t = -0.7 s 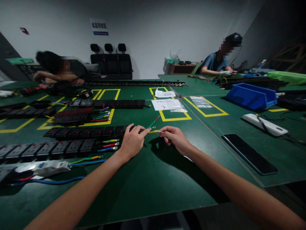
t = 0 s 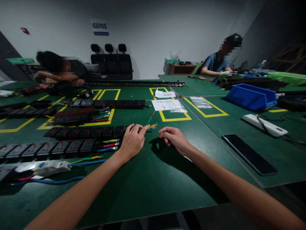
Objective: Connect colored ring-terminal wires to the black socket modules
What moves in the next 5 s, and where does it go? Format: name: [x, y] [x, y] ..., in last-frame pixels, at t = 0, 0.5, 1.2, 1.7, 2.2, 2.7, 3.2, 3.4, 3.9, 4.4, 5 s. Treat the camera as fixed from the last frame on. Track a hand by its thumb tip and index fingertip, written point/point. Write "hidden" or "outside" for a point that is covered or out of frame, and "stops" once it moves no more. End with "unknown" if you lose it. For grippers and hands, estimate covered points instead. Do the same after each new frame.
long black socket strip with yellow, red and blue wires: [41, 149] [41, 149] [41, 149] [41, 149] [41, 149] [41, 149] [41, 149] [41, 149] outside outside outside
left hand: [141, 135]/[149, 127] [145, 135]/[146, 129] [145, 136]/[145, 136] [142, 134]/[145, 130] [143, 135]/[146, 132] [130, 136]/[134, 125] [127, 127]/[126, 122] [111, 133]/[113, 129] [88, 154]/[96, 139] [105, 152]/[108, 139] [122, 131]/[124, 122]
right hand: [160, 136]/[159, 134] [161, 135]/[159, 133] [171, 125]/[171, 124] [168, 128]/[167, 126] [155, 140]/[150, 133] [164, 126]/[164, 124] [169, 123]/[167, 123] [166, 126]/[164, 126] [161, 134]/[158, 133] [157, 136]/[154, 134] [161, 133]/[159, 131]

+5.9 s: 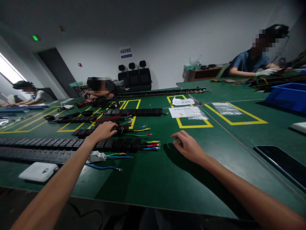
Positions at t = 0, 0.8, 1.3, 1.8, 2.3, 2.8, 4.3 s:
long black socket strip with yellow, red and blue wires: [68, 144] [79, 139] [89, 134] [86, 135] stops
left hand: [120, 131]/[120, 128] [150, 140]/[148, 139] [152, 148]/[152, 142] stops
right hand: [175, 141]/[171, 139] [168, 152]/[162, 148] [167, 155]/[161, 151] [160, 142]/[162, 146] [161, 145]/[162, 150] [161, 140]/[164, 141] [163, 148]/[161, 151]

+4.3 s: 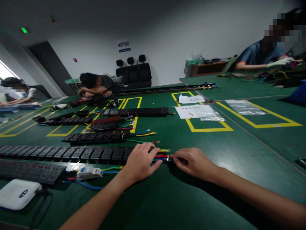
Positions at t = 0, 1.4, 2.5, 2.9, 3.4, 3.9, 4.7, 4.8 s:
long black socket strip with yellow, red and blue wires: [65, 154] [70, 154] stops
right hand: [175, 160]/[172, 162] [177, 156]/[171, 152] [177, 164]/[171, 165] [177, 164]/[169, 162] [176, 161]/[170, 158] [176, 158]/[171, 157] [177, 156]/[170, 152] [176, 156]/[170, 153]

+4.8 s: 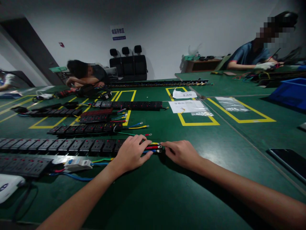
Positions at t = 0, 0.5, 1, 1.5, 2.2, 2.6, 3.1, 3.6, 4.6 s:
right hand: [166, 148]/[161, 145] [166, 150]/[162, 151] [166, 155]/[161, 156] [167, 150]/[162, 149] [166, 148]/[160, 143] [165, 151]/[162, 152] [165, 154]/[160, 153] [166, 150]/[161, 147] [166, 149]/[161, 144]

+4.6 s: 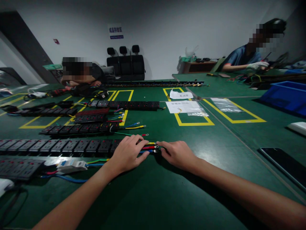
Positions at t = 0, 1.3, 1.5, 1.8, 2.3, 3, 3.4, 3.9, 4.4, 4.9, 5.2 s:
right hand: [162, 149]/[157, 144] [163, 153]/[156, 152] [164, 150]/[158, 149] [164, 149]/[158, 145] [164, 149]/[157, 143] [164, 152]/[157, 152] stops

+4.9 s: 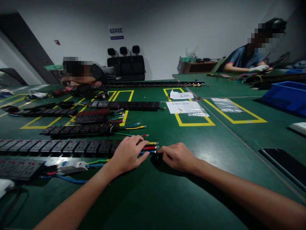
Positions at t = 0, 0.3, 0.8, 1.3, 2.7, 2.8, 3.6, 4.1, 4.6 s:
right hand: [164, 153]/[158, 154] [163, 153]/[159, 154] [164, 153]/[159, 153] [165, 150]/[159, 150] [165, 150]/[158, 150] [165, 150]/[158, 150] [165, 149]/[158, 145] stops

